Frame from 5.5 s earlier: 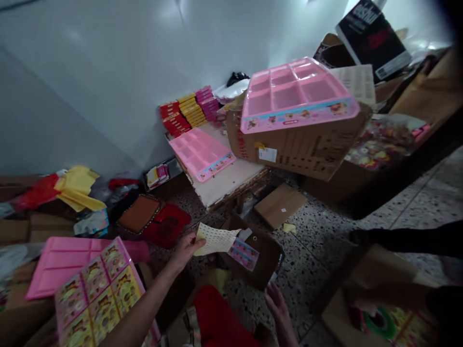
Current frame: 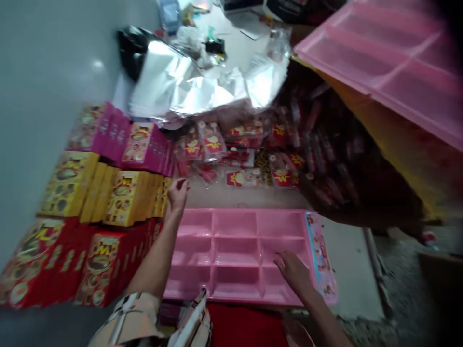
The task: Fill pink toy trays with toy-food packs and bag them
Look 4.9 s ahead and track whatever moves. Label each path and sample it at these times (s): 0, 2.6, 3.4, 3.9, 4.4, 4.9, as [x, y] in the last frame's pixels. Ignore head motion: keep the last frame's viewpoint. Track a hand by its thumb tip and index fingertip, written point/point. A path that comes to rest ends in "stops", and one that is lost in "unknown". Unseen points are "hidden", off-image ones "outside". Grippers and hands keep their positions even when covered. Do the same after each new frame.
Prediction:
red toy-food box: [99, 267] [270, 231] [285, 215] stops
red toy-food box: hidden [204, 228] [204, 228] [208, 223] [268, 250] [297, 242]
left hand: [186, 182]/[185, 181] [224, 243]/[205, 239] [240, 228]/[235, 218] unknown
right hand: [277, 258]/[275, 253] [250, 251]/[244, 226] [260, 222]/[256, 216] [200, 226]/[210, 200] [262, 273]/[247, 258] [268, 248]/[264, 243]

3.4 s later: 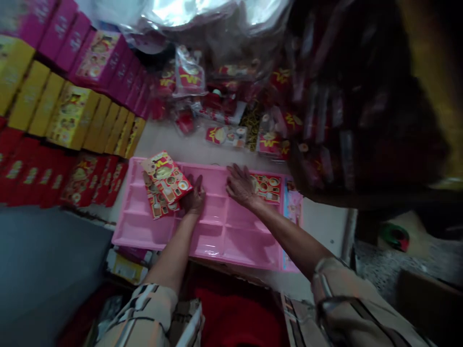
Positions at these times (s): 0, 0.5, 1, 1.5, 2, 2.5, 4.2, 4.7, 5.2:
red toy-food box: [168, 178] [171, 175] [227, 218] [263, 219] [254, 216] stops
red toy-food box: [161, 198] [161, 198] [161, 198] [161, 198] [162, 199] [219, 257] [244, 245] stops
yellow toy-food box: [71, 115] [71, 115] [71, 115] [71, 115] [71, 115] hidden hidden [97, 148] [241, 210]
right hand: [226, 187]/[225, 180] [154, 172]/[173, 147] [209, 235]/[195, 215] [226, 215]/[225, 209] [139, 191]/[158, 165] [204, 277]/[188, 256] unknown

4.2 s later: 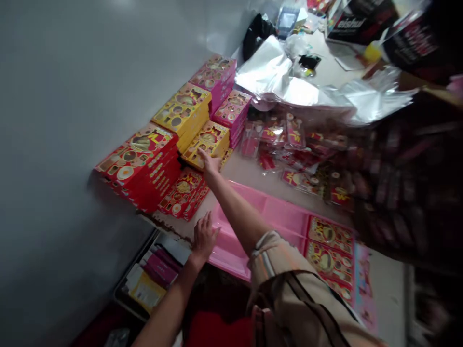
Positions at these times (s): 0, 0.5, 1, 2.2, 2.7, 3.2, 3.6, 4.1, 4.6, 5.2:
yellow toy-food box: hidden [245, 177] [346, 253] [290, 214] [292, 210] stops
yellow toy-food box: hidden hidden hidden [346, 246] [339, 239] [277, 235] [284, 235] stops
yellow toy-food box: hidden hidden hidden hidden hidden [337, 243] [337, 243] [334, 240] [265, 255] [280, 261]
left hand: [216, 227]/[213, 212] [226, 213]/[231, 196] [232, 206]/[228, 188] [246, 213]/[252, 194] [247, 215]/[250, 195] [247, 214]/[250, 195] [247, 215]/[250, 194] [249, 217]/[251, 197] [241, 228]/[245, 214] [242, 231]/[244, 215]

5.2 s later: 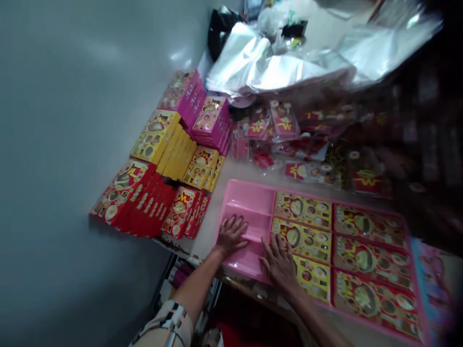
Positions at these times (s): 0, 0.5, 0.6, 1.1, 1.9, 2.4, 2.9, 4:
pink toy-food box: [209, 114] [223, 129] [226, 133] [242, 150] [334, 231] [249, 200] [259, 201] [255, 205]
pink toy-food box: hidden hidden hidden hidden hidden [334, 237] [334, 237] [236, 231]
left hand: [250, 244]/[249, 226] [248, 244]/[247, 226] [248, 244]/[247, 226] [248, 241]/[247, 224] [231, 225]/[223, 211] [231, 215]/[226, 209] [231, 216]/[227, 207] [227, 246]/[226, 246]

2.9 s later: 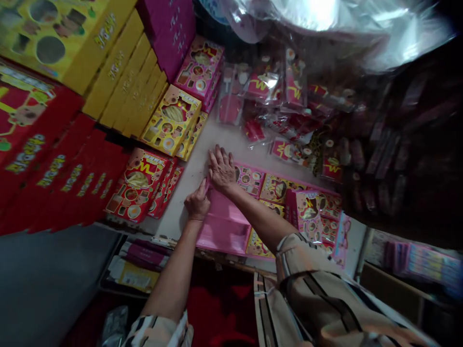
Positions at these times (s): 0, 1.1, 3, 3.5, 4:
pink toy-food box: [309, 216] [218, 210] [229, 211] stops
pink toy-food box: hidden [300, 216] [300, 216] [290, 212] [213, 244]
left hand: [207, 191]/[201, 181] [200, 222]/[197, 222] [210, 163]/[207, 165] [202, 240]/[196, 243] [196, 241]/[194, 241]
right hand: [208, 168]/[210, 152] [197, 227]/[191, 203] [239, 169]/[244, 160] [270, 207]/[289, 192] [193, 263]/[185, 243]

